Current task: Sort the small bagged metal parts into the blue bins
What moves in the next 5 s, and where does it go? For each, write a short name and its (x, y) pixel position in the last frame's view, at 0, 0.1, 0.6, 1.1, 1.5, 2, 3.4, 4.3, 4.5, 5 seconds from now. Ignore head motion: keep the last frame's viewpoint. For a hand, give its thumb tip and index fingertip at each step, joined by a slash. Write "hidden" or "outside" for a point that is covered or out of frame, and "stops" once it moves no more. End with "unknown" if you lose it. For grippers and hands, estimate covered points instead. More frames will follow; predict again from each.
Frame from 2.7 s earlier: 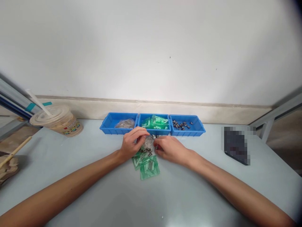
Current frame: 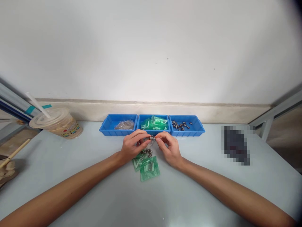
right hand: (157, 139)/(155, 140) (158, 138)/(155, 139) (156, 139)/(154, 140) (156, 140)/(155, 141) (154, 141)/(153, 140) stops

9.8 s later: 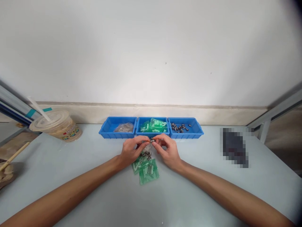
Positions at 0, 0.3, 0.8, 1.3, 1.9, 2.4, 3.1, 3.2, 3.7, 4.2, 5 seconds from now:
left hand: (147, 144)/(148, 140) (148, 143)/(148, 140) (147, 144)/(148, 140) (147, 143)/(148, 142) (148, 144)/(148, 141) (150, 144)/(152, 141) (145, 140)/(148, 138) (144, 140)/(148, 138) (147, 144)/(150, 139) (146, 143)/(149, 138) (142, 138)/(145, 135)
right hand: (154, 143)/(153, 140) (153, 143)/(152, 141) (153, 144)/(153, 142) (154, 143)/(154, 141) (154, 144)/(153, 143) (154, 144)/(153, 142) (156, 142)/(151, 143) (156, 142)/(152, 143) (155, 144)/(150, 140) (156, 140)/(155, 140) (149, 174)/(156, 165)

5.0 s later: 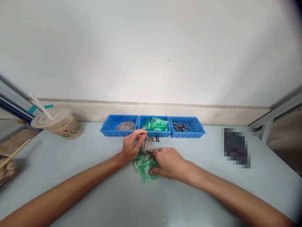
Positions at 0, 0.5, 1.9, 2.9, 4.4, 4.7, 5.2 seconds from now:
green plastic bag of small parts: (149, 171) (157, 151) (154, 135) (153, 139) (150, 142) (150, 139) (156, 125)
left hand: (144, 136)/(147, 133) (146, 138)/(148, 134) (151, 142)/(144, 149) (149, 142)/(144, 149) (148, 141)/(144, 147) (150, 142)/(150, 141) (142, 134)/(146, 131)
right hand: (150, 173)/(157, 163) (158, 149)/(164, 151) (156, 140)/(160, 148) (155, 143)/(159, 150) (154, 143)/(157, 148) (155, 143)/(155, 146) (162, 129)/(161, 132)

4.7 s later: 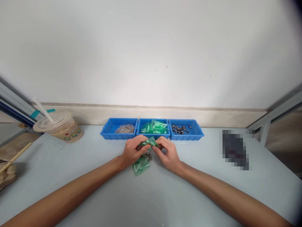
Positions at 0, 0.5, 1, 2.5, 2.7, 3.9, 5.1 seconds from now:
green plastic bag of small parts: (150, 143) (155, 128) (154, 128) hidden hidden hidden hidden
left hand: (149, 145)/(149, 144) (142, 137)/(145, 134) (142, 137)/(145, 136) (147, 143)/(152, 140) (150, 146)/(153, 142) (148, 144)/(149, 138) (148, 143)/(149, 140)
right hand: (154, 146)/(154, 149) (161, 132)/(160, 135) (161, 131)/(158, 132) (155, 144)/(153, 147) (155, 143)/(153, 148) (155, 147)/(151, 144) (157, 143)/(155, 151)

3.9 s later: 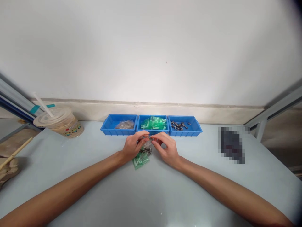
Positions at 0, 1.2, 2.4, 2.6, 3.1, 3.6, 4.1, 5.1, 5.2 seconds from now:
small black and silver metal part: (150, 137) (153, 138) (150, 143) (151, 141) hidden hidden hidden hidden hidden
left hand: (147, 139)/(148, 134) (147, 138)/(149, 135) (147, 142)/(146, 148) (147, 140)/(144, 147) (146, 137)/(147, 137) (143, 135)/(144, 133) (142, 133)/(144, 132) (151, 141)/(151, 137) (150, 140)/(151, 137)
right hand: (154, 141)/(150, 139) (156, 138)/(154, 146) (151, 146)/(149, 143) (153, 144)/(152, 144) (170, 120)/(174, 128) (157, 140)/(155, 140) (153, 150)/(151, 151) (154, 137)/(155, 140) (155, 137)/(155, 140)

